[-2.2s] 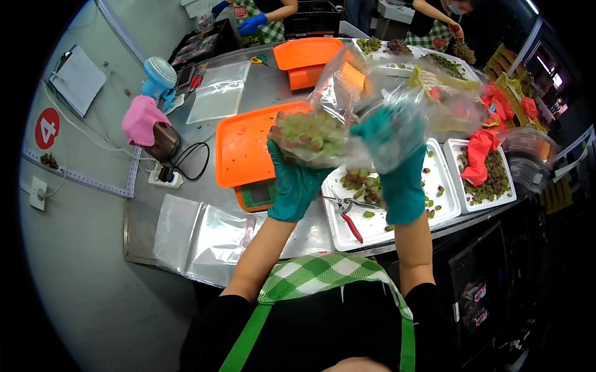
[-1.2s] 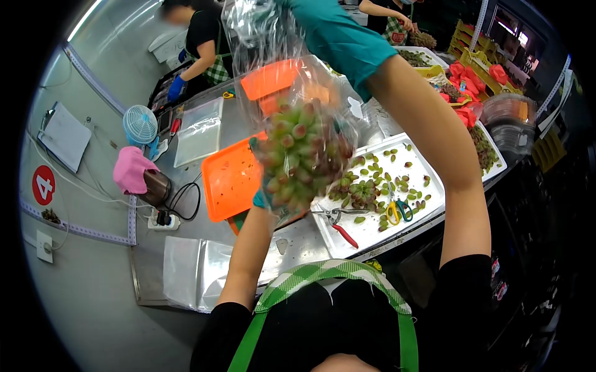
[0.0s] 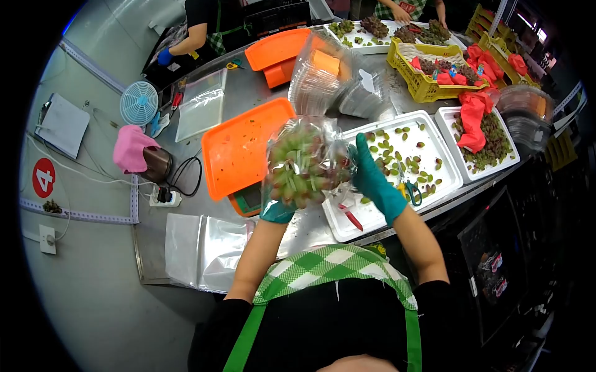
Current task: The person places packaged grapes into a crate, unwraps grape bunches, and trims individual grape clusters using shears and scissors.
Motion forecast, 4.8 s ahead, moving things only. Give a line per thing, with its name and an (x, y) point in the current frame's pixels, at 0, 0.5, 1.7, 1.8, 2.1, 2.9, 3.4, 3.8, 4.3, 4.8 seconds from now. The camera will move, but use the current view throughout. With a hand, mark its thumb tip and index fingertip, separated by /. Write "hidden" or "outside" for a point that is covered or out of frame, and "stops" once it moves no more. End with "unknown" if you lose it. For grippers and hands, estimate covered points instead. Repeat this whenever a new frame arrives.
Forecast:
green and red grape bunch: (305, 166) (336, 177) (261, 170) (257, 170) (244, 173) (210, 157) (235, 131) (230, 134) (231, 130) (240, 148)
clear plastic bag: (305, 163) (335, 178) (260, 164) (257, 165) (244, 168) (210, 153) (236, 128) (231, 131) (232, 129) (242, 147)
clear clamshell box with pink label: hidden hidden (326, 65) (324, 68) (323, 62) (237, 140) (237, 139) (233, 137) (233, 136) (240, 151)
left hand: (294, 156)/(304, 134) (307, 148)/(310, 148) (219, 189)/(233, 162) (216, 190)/(231, 164) (207, 193)/(222, 165) (175, 169)/(190, 149) (214, 113)/(229, 109) (224, 106)/(233, 112) (235, 102)/(243, 107) (242, 125)/(242, 123)
right hand: (355, 136)/(333, 143) (371, 160)/(339, 158) (299, 65)/(305, 66) (302, 66)/(306, 67) (320, 42)/(327, 42) (262, 144)/(253, 127) (250, 139)/(263, 116) (239, 149)/(255, 123) (239, 157)/(249, 131) (255, 167)/(259, 151)

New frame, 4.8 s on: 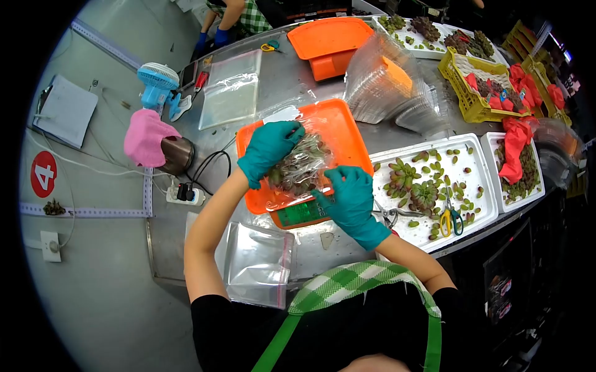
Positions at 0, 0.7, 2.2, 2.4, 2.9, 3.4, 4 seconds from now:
green and red grape bunch: (298, 164) (292, 161) (341, 190) (419, 250) (445, 354) outside hidden
clear plastic bag: (301, 163) (294, 161) (344, 189) (422, 250) (445, 355) outside hidden
clear clamshell box with pink label: (298, 167) (293, 157) (352, 199) (424, 254) (442, 357) outside outside
left hand: (300, 134)/(299, 130) (242, 112)/(231, 98) (311, 246)/(314, 245) (374, 292)/(377, 288) (425, 360)/(423, 358) outside (422, 364)/(423, 359)
right hand: (317, 192)/(325, 173) (322, 179)/(326, 173) (393, 224)/(391, 212) (440, 289)/(435, 269) outside/(434, 367) outside outside

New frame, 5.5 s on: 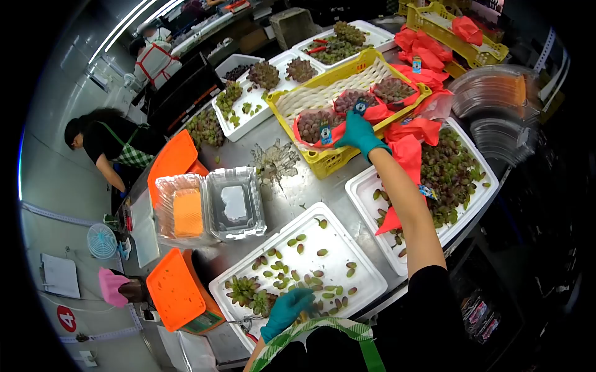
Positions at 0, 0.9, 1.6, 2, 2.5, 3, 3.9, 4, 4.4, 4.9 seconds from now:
purple-red grape bunch: (354, 102) (302, 133) (279, 307) (304, 277) (297, 270) (297, 270) (297, 270) (297, 270) (295, 271) (285, 288)
red paper wrapper: (365, 113) (313, 152) (277, 305) (309, 272) (324, 304) (446, 186) (433, 105) (413, 112) stops
red paper wrapper: (404, 172) (404, 172) (404, 172) (404, 172) (404, 172) (404, 172) (419, 122) (458, 137) stops
left hand: (309, 298)/(312, 292) (297, 292)/(287, 269) (244, 325)/(233, 307) (258, 279)/(251, 261) (300, 330)/(296, 304) (274, 316)/(276, 300) (284, 310)/(285, 297) (282, 306)/(279, 292) (284, 293)/(280, 277) (241, 306)/(244, 284)
right hand: (338, 144)/(349, 117) (300, 169)/(286, 136) (271, 313)/(282, 297) (310, 284)/(314, 277) (285, 313)/(294, 292) (410, 203)/(438, 192) (415, 115)/(441, 97) (363, 160)/(374, 136) (280, 276)/(289, 249) (289, 276)/(269, 276)

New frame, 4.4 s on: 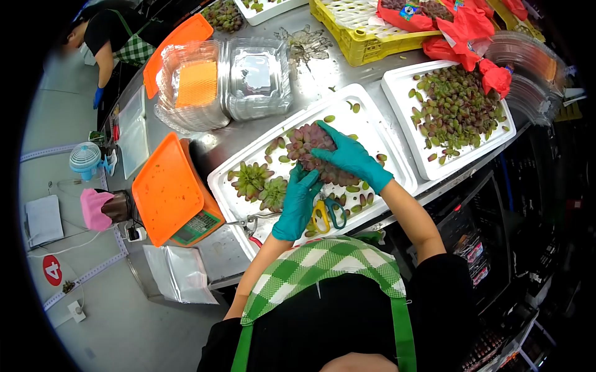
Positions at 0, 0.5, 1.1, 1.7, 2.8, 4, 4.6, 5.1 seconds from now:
purple-red grape bunch: (321, 154) (314, 169) (225, 204) (210, 220) (231, 239) (241, 239) (243, 240) (241, 234)
red-handled pruning shears: (250, 226) (250, 226) (250, 226) (251, 241) (248, 239) (266, 243) (260, 246) (269, 244)
left hand: (316, 173)/(306, 159) (267, 182)/(269, 158) (203, 209)/(216, 186) (194, 234)/(197, 218) (207, 233)/(217, 218) (221, 229)/(225, 213) (226, 229)/(239, 215) (214, 224)/(225, 208)
right hand: (315, 151)/(323, 124) (333, 146)/(301, 149) (292, 196)/(295, 174) (264, 253)/(247, 216) (280, 241)/(240, 218) (310, 248)/(264, 210) (301, 230)/(254, 212) (311, 242)/(274, 217)

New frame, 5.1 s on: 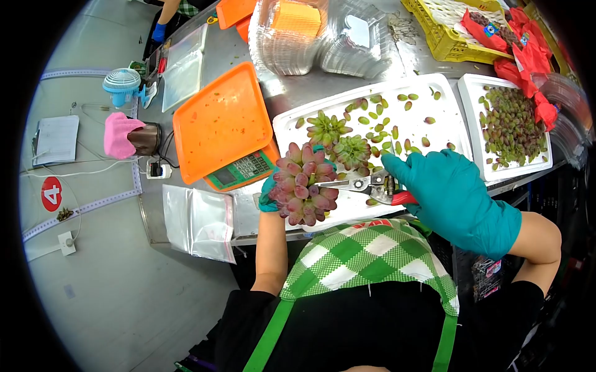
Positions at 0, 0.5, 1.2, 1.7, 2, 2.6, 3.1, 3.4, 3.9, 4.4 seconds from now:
purple-red grape bunch: (304, 184) (308, 183) (321, 182) (325, 173) (327, 178) (323, 175) (326, 174) (326, 173) (326, 172) (322, 179)
red-handled pruning shears: (377, 187) (375, 182) (389, 166) (405, 179) (408, 177) (405, 157) (405, 169) (399, 168) (406, 171) (397, 175)
left hand: (285, 161)/(302, 148) (285, 162)/(301, 154) (315, 170)/(321, 153) (313, 156)/(330, 142) (303, 155)/(323, 154) (298, 148)/(325, 145) (304, 151)/(328, 147) (310, 149)/(330, 145) (312, 142)/(327, 141) (299, 153)/(320, 151)
right hand: (421, 194)/(394, 157) (419, 177)/(389, 142) (422, 169)/(406, 143) (422, 202)/(416, 167) (429, 191)/(432, 175) (428, 178)/(418, 146) (431, 183)/(418, 154) (416, 186)/(406, 154) (426, 188)/(415, 149) (428, 181)/(414, 159)

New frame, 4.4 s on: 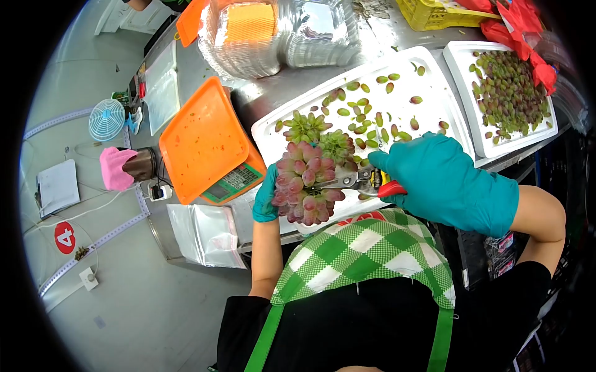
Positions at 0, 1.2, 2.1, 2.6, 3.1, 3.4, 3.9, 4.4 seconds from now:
purple-red grape bunch: (305, 183) (311, 178) (314, 180) (315, 183) (315, 182) (317, 181) (322, 169) (309, 176)
red-handled pruning shears: (369, 182) (380, 167) (385, 167) (376, 174) (372, 169) (377, 165) (390, 147) (381, 167)
left hand: (277, 162)/(300, 155) (290, 163)/(304, 152) (292, 166)/(307, 158) (288, 161)/(311, 153) (289, 164)/(309, 158) (287, 165)/(307, 157) (294, 159)/(307, 146) (288, 155)/(310, 139)
right hand: (405, 185)/(387, 161) (415, 174)/(390, 137) (424, 168)/(403, 137) (398, 192)/(388, 159) (392, 187)/(377, 154) (398, 180)/(382, 148) (386, 176)/(387, 142) (391, 190)/(392, 161)

